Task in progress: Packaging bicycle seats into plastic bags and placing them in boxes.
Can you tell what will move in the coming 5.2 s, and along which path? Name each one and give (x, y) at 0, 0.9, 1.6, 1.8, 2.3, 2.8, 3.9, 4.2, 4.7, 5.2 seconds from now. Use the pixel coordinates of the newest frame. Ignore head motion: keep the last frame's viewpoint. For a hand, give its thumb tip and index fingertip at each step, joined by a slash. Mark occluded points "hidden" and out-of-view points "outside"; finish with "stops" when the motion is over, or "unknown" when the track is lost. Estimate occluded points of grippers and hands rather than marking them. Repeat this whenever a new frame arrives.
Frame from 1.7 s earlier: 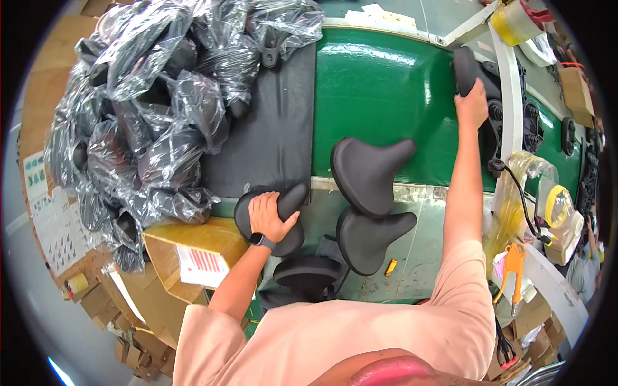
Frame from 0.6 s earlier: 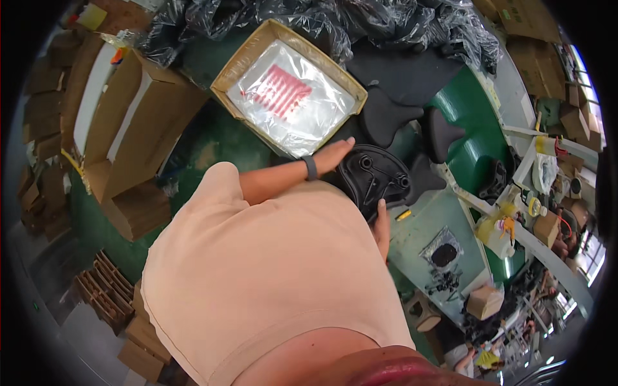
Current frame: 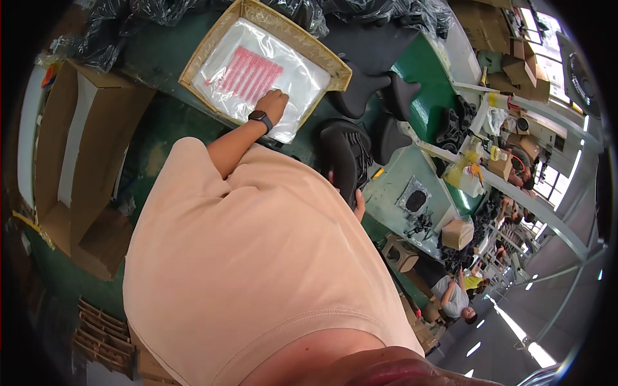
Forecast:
black bicycle seat: (346, 158) (359, 136) (307, 64) (344, 68) (286, 65) (300, 39) hidden hidden hidden hidden
black bicycle seat: (357, 91) (357, 91) (357, 91) (357, 91) (357, 91) hidden (356, 92) (379, 78) (313, 171) (316, 166)
clear plastic bag with red print: (256, 77) (258, 75) (245, 73) (248, 66) (288, 34) (295, 35) hidden hidden hidden hidden
clear plastic bag with red print: hidden hidden hidden hidden hidden hidden (298, 57) (298, 57) (287, 79) (273, 84)
left hand: (285, 103)/(284, 101) (278, 98)/(274, 97) (199, 56)/(208, 53) (198, 35)/(209, 38) (326, 65)/(329, 61) (325, 115)/(326, 109) (282, 50)/(283, 37) (298, 107)/(291, 101) (294, 100)/(292, 100) (294, 97)/(294, 99)
right hand: (358, 192)/(338, 175) (349, 180)/(339, 144) (319, 108)/(303, 89) (328, 128)/(320, 90) (281, 124)/(309, 79) (300, 89)/(330, 65) (376, 73)/(381, 94) (384, 88)/(403, 97) (296, 198)/(320, 195) (309, 183)/(315, 177)

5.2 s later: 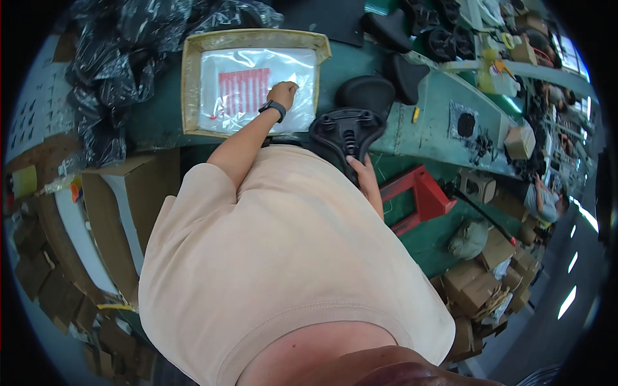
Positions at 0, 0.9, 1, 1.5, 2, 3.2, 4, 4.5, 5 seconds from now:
black bicycle seat: (347, 137) (281, 45) (278, 60) (259, 86) (276, 40) outside (151, 111) (152, 121) (152, 121)
black bicycle seat: (366, 95) (366, 95) (366, 95) (366, 95) hidden hidden hidden (375, 100) (380, 100)
clear plastic bag with red print: (256, 90) (196, 109) (203, 114) (183, 90) (211, 64) (242, 3) (151, 113) (152, 121) (152, 121)
clear plastic bag with red print: hidden hidden hidden hidden hidden hidden (358, 60) (338, 102) (271, 95)
left hand: (295, 86)/(296, 88) (193, 97)/(201, 96) (206, 83)/(214, 83) (283, 78)/(292, 68) (288, 112)/(287, 93) (196, 131)/(238, 86) (162, 114)/(169, 115) (252, 84)/(248, 68) (272, 106)/(262, 89)
right hand: (349, 156)/(354, 147) (305, 99)/(288, 80) (298, 106)/(303, 74) (304, 135)/(294, 84) (310, 79)/(307, 60) (307, 13)/(292, 10) (379, 72)/(371, 61) (368, 120)/(390, 110) (380, 119)/(386, 117)

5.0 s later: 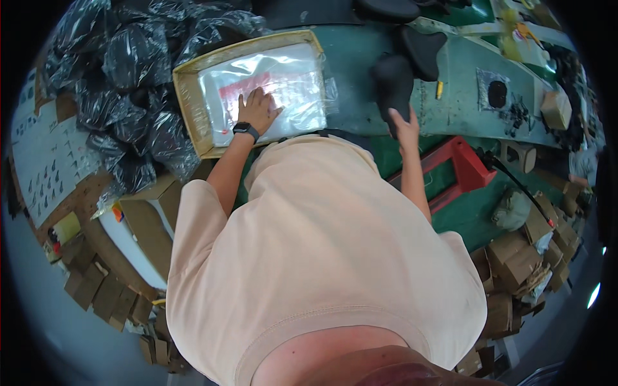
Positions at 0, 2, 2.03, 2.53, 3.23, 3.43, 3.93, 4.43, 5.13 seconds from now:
black bicycle seat: (423, 50) (423, 50) (423, 50) (423, 50) (423, 50) (423, 50) (421, 48) (415, 46) (359, 99)
black bicycle seat: (393, 85) (288, 92) (287, 91) (234, 128) (147, 112) (153, 110) (172, 127) stops
clear plastic bag with red print: (280, 95) (244, 145) (243, 145) (231, 116) (148, 107) (153, 109) (172, 127) stops
left hand: (280, 110)/(267, 94) (182, 177)/(186, 166) (183, 174)/(187, 163) (274, 150)/(274, 146) (185, 130)/(179, 119) (177, 127)/(170, 123) (191, 132)/(188, 131) (310, 90)/(302, 85) (310, 88)/(303, 87)
right hand: (394, 108)/(403, 102) (333, 120)/(300, 119) (333, 128)/(300, 123) (290, 164)/(283, 126) (264, 172)/(234, 158) (283, 129)/(269, 103) (401, 74)/(420, 56) (408, 69)/(421, 43) (388, 111)/(375, 81)

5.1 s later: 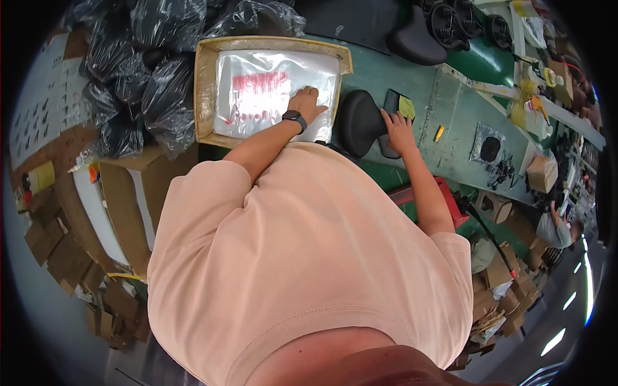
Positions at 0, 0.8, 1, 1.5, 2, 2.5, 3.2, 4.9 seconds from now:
black bicycle seat: (361, 122) (400, 149) (381, 164) (288, 94) (315, 95) (298, 97) (286, 100) hidden
clear plastic bag with red print: (272, 95) (271, 95) (270, 93) (261, 130) (254, 135) (258, 145) (234, 152) hidden
left hand: (321, 100)/(315, 97) (320, 95)/(316, 96) (305, 87)/(305, 87) (264, 115)/(272, 103) (239, 117)/(235, 100) (249, 102)/(256, 98) (242, 107)/(242, 90) (270, 68)/(271, 64)
right hand: (387, 140)/(383, 109) (401, 198)/(417, 171) (396, 208)/(372, 182) (314, 126)/(297, 115) (336, 141)/(324, 119) (339, 157)/(308, 130) (298, 149)/(306, 101) (396, 23)/(417, 17)

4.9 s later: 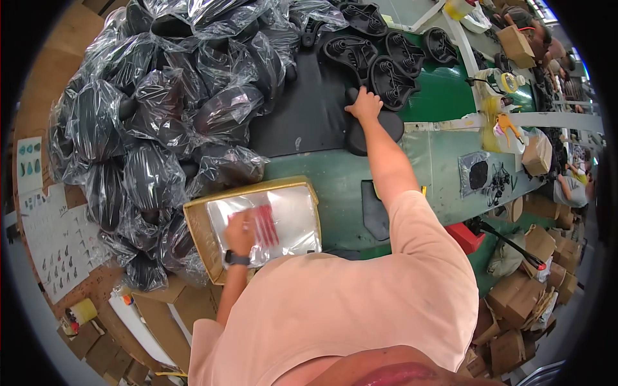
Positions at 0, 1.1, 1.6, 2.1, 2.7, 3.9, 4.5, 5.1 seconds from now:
black bicycle seat: (374, 127) (370, 241) (262, 235) (273, 255) (280, 228) hidden hidden hidden
black bicycle seat: (392, 83) (392, 83) (392, 83) (392, 83) (392, 83) (392, 83) (385, 94) (377, 181)
clear plastic bag with red print: (263, 227) (262, 224) (269, 269) (253, 303) (275, 264) hidden hidden hidden
left hand: (251, 216)/(251, 211) (282, 215)/(286, 214) (259, 259)/(263, 254) (219, 285)/(224, 279) (292, 316)/(284, 306) (330, 267)/(335, 251) (377, 202)/(371, 182) (360, 68)/(337, 58)
right hand: (348, 108)/(364, 91) (375, 260)/(367, 261) (289, 260)/(276, 254) (301, 297)/(300, 266) (303, 275)/(304, 254) (357, 281)/(363, 255) (395, 122)/(400, 102) (402, 199)/(387, 183)

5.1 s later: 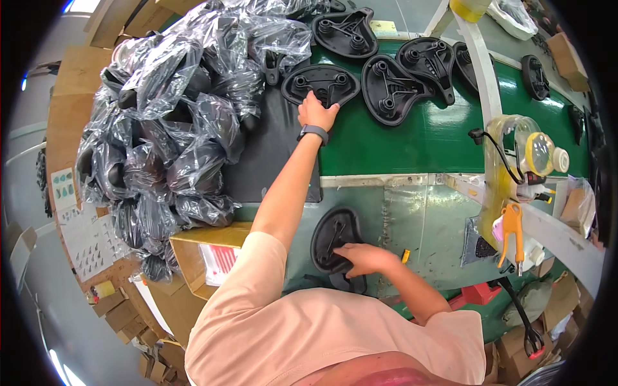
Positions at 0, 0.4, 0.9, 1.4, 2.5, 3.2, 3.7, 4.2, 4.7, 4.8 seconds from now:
black bicycle seat: (337, 243) (330, 262) (330, 262) (330, 262) (330, 262) (330, 262) hidden hidden hidden hidden
black bicycle seat: (321, 87) (298, 201) (303, 208) stops
black bicycle seat: (392, 89) (388, 89) (370, 228) (372, 237) (372, 237) (372, 237) hidden hidden hidden hidden
black bicycle seat: (345, 34) (345, 34) (345, 33) (314, 117) (265, 154) (332, 202) stops
black bicycle seat: (429, 63) (429, 63) (429, 63) (409, 57) (404, 199) stops
black bicycle seat: (466, 66) (466, 66) (466, 66) (466, 66) (408, 98) (389, 238) (396, 246) (403, 254) (411, 263) (411, 263)
black bicycle seat: (535, 77) (535, 77) (535, 77) (535, 77) (535, 77) (535, 77) (535, 77) (514, 68) (538, 183) (534, 248)
left hand: (337, 105)/(311, 93) (289, 204)/(283, 217) (358, 54)/(366, 27) (329, 134)/(312, 121) (285, 163)/(271, 158) (512, 247)/(537, 174) unknown
right hand: (349, 274)/(340, 251) (384, 109)/(390, 87) (369, 251)/(372, 235) (411, 71)/(429, 57) (411, 105)/(420, 114) (354, 253)/(362, 248) (490, 229)/(486, 222) (506, 66)/(510, 66) (526, 178)/(529, 170) (526, 237)/(528, 232)

